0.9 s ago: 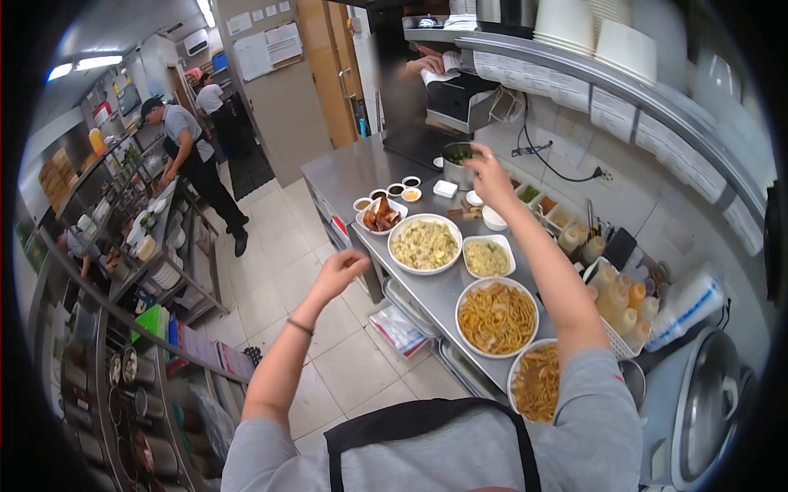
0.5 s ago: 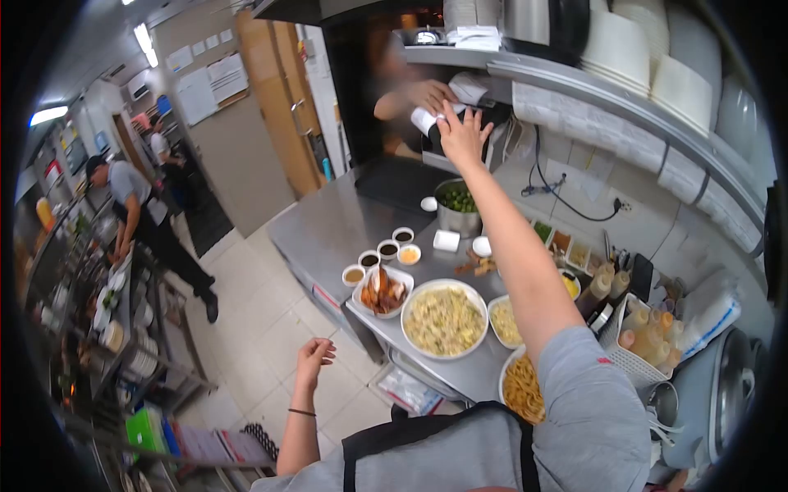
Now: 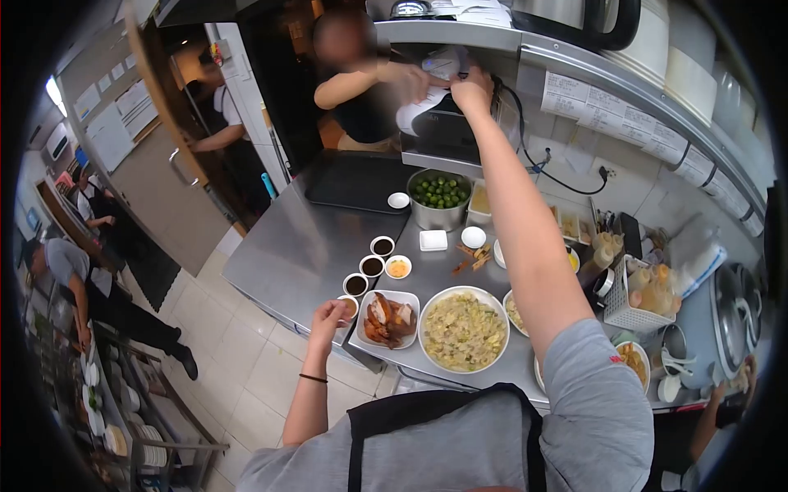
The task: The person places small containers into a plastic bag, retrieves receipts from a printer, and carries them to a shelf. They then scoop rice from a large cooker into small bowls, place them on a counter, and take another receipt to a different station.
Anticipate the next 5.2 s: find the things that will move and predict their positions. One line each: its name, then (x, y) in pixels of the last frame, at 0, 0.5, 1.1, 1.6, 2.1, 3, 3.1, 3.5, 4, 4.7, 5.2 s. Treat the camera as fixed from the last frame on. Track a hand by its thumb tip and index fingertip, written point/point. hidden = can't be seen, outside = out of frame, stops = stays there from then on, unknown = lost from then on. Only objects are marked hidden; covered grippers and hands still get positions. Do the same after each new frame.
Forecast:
white paper receipt: hidden (458, 57) (612, 172) (613, 228) (610, 310) (753, 236) (757, 236) hidden hidden hidden hidden
white paper receipt: hidden hidden hidden (585, 244) (605, 252) (605, 311) (619, 308) (664, 356) outside hidden hidden
white paper receipt: hidden hidden hidden (551, 258) (578, 264) (618, 274) (631, 273) (684, 330) outside hidden hidden
left hand: (341, 301)/(346, 303) (331, 312)/(336, 315) (432, 292)/(435, 292) (575, 318)/(604, 327) (598, 230)/(604, 218) (605, 307)/(606, 295) (618, 306)/(619, 295) (653, 353)/(651, 342) (641, 486)/(651, 481) unknown
right hand: (450, 71)/(465, 55) (468, 56)/(489, 52) (627, 175)/(637, 170) (635, 224)/(630, 206) (631, 305)/(629, 291) (761, 237)/(765, 226) (764, 242)/(767, 235) (674, 370)/(693, 343) outside unknown

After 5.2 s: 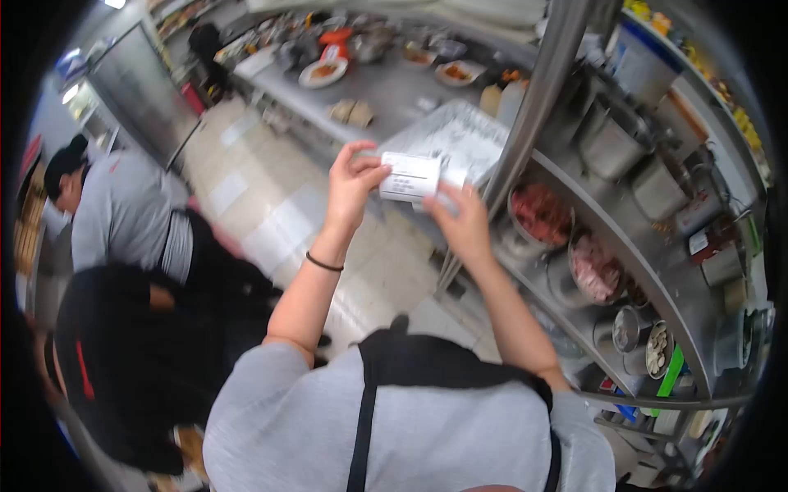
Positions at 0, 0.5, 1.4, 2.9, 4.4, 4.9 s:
white paper receipt: (409, 177) outside hidden hidden hidden hidden
white paper receipt: (452, 182) (493, 270) (637, 460) hidden hidden hidden
left hand: (388, 163)/(380, 140) outside (657, 312)/(676, 294) (697, 427)/(696, 433) (661, 468)/(658, 470) outside
right hand: (429, 198)/(438, 184) (493, 268)/(494, 269) (626, 467)/(647, 465) unknown

